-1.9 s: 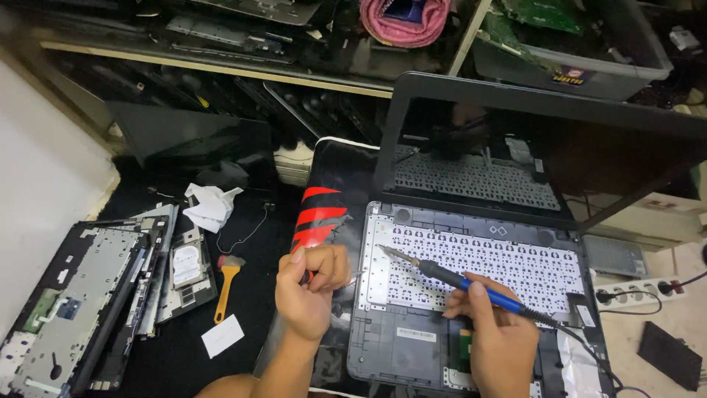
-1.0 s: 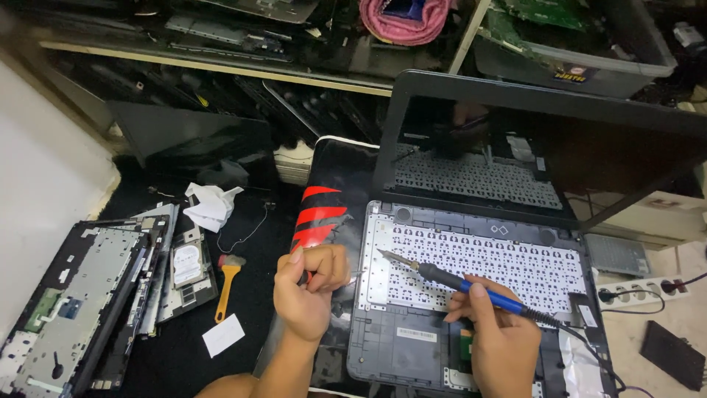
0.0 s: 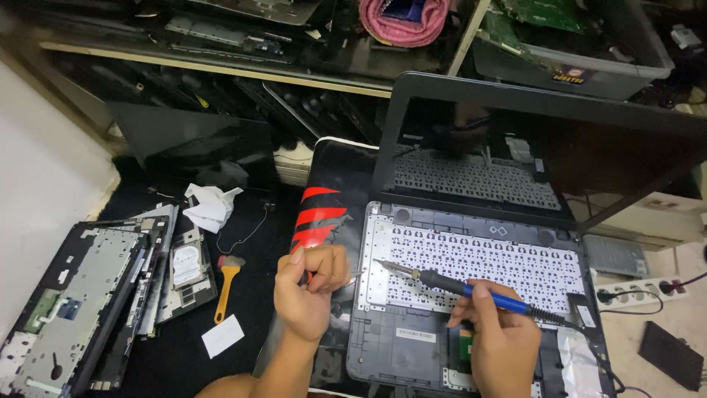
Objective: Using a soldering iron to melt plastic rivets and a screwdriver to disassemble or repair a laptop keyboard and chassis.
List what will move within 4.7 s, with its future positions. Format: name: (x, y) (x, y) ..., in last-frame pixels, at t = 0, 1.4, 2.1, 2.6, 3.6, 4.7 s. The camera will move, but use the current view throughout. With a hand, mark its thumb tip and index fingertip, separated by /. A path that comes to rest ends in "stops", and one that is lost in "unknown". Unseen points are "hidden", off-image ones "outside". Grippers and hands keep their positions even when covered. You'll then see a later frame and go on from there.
blue and black soldering iron: (454, 285) (461, 288) (480, 291) (468, 304) (491, 310) (492, 319)
red and black screwdriver: (318, 277) (318, 277) (322, 278) (317, 285) (309, 297) (320, 296)
left hand: (306, 259)/(309, 291) (304, 258)/(307, 292) (311, 262)/(315, 294) (291, 295)/(295, 314) (333, 309)/(322, 313) (372, 299)/(375, 290)
right hand: (482, 291)/(472, 286) (490, 292)/(480, 288) (512, 297)/(502, 290) (500, 306)/(490, 301) (525, 312)/(512, 307) (523, 322)/(503, 313)

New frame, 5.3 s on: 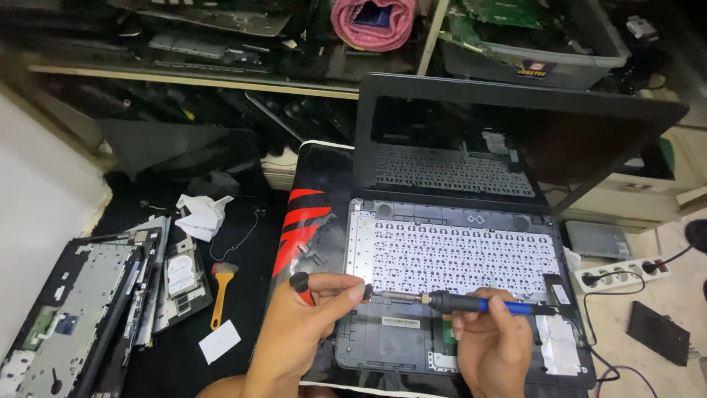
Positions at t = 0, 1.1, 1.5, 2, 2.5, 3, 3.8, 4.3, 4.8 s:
blue and black soldering iron: (468, 304) (473, 303) (474, 301) (473, 302) (474, 299) (475, 302) (477, 290) (468, 281) (451, 238)
red and black screwdriver: (306, 294) (311, 294) (311, 294) (312, 296) (313, 298) (292, 292) (313, 289) (301, 285) (299, 194)
left hand: (355, 295)/(359, 285) (360, 297)/(364, 287) (362, 300)/(365, 289) (362, 301)/(365, 289) (364, 306)/(367, 296) (319, 305)/(321, 300) (320, 307)/(316, 310) (325, 302)/(315, 302) (277, 167)/(287, 203)
right hand: (497, 302)/(479, 297) (502, 301)/(485, 295) (503, 300)/(486, 294) (503, 299)/(485, 293) (505, 300)/(488, 292) (502, 309)/(487, 297) (510, 296)/(494, 286) (502, 289)/(486, 278) (476, 242)/(463, 237)

